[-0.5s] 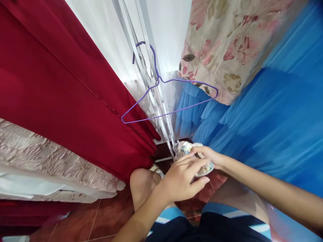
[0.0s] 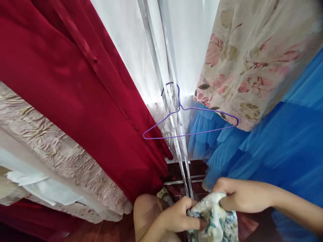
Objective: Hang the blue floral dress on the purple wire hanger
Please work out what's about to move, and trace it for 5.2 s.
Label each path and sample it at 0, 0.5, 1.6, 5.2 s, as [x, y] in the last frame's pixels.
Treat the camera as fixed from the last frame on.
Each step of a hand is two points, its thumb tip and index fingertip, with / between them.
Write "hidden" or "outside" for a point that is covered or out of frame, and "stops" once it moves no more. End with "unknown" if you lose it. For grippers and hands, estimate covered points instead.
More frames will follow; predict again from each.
white dress with blue floral print: [215, 220] [189, 191] [177, 163] [166, 161]
right hand: [227, 210]/[230, 215] [218, 148]/[217, 151] [207, 151]/[204, 154] [182, 183]/[188, 191]

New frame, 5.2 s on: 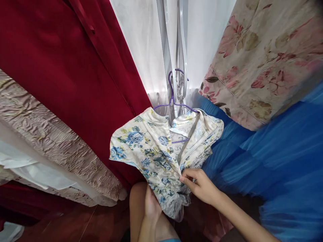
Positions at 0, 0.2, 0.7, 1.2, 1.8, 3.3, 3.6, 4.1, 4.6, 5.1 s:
white dress with blue floral print: [166, 155] [168, 153] [169, 151] [173, 152] [173, 148] [191, 146] [191, 187] [222, 210] [190, 174] [174, 152]
right hand: [181, 177]/[186, 185] [182, 177]/[186, 184] [185, 179]/[186, 181] [185, 161]/[186, 169] [183, 122]/[184, 131] [182, 162]/[186, 167] [192, 184]/[190, 176] [225, 197]/[231, 201] [199, 123]/[200, 124] [199, 124]/[192, 116]

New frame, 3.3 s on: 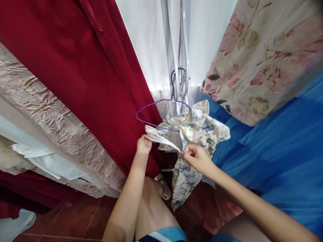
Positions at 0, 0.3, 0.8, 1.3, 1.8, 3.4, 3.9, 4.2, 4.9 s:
white dress with blue floral print: [192, 141] [192, 177] [220, 196] [190, 164] [175, 146] hidden hidden [179, 151] [187, 143]
purple wire hanger: [172, 111] [172, 111] [172, 111] [172, 111] [172, 111] hidden hidden hidden [191, 102]
left hand: [151, 132]/[150, 135] [185, 146]/[185, 152] [212, 191]/[212, 183] [154, 156]/[151, 159] [137, 112]/[139, 110] unknown
right hand: [183, 155]/[187, 159] [193, 175]/[191, 168] [223, 184]/[227, 187] [199, 117]/[200, 119] [199, 118]/[193, 112] [189, 190]/[202, 147] unknown

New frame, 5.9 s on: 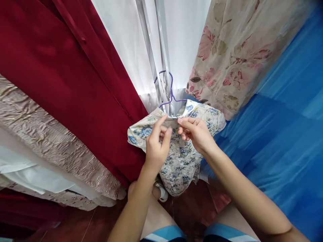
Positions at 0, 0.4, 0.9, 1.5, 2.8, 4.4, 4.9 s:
white dress with blue floral print: [178, 149] [179, 143] [191, 138] [197, 137] [166, 161] hidden [160, 163]
left hand: [171, 134]/[169, 123] [145, 107]/[147, 108] [158, 135]/[160, 137] [186, 152]/[189, 155] [137, 119]/[144, 119] unknown
right hand: [178, 120]/[179, 126] [178, 131]/[180, 135] [188, 151]/[189, 155] [197, 141]/[201, 129] [188, 130]/[187, 135] [184, 178]/[175, 156] [183, 180]/[183, 178]

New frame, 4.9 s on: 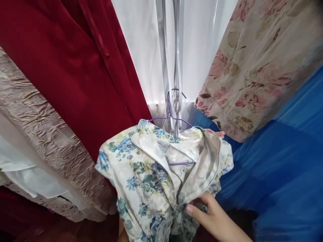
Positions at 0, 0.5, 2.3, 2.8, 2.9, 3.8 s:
white dress with blue floral print: [161, 182] [160, 175] [178, 156] [199, 209] [197, 216] [178, 176]
right hand: [186, 209]/[186, 205] [183, 193]/[190, 202] [173, 180]/[180, 189] [188, 179]/[192, 188] [191, 190]/[196, 196] [191, 134]/[191, 137]

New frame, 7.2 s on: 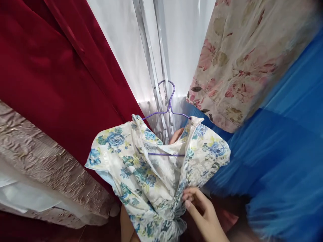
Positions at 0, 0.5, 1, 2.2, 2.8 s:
white dress with blue floral print: [156, 175] [166, 158] [159, 160] [168, 159] [171, 159]
right hand: [187, 201]/[184, 196] [180, 169]/[182, 163] [173, 175]/[175, 176] [173, 124]/[172, 128] [173, 143]/[177, 148]

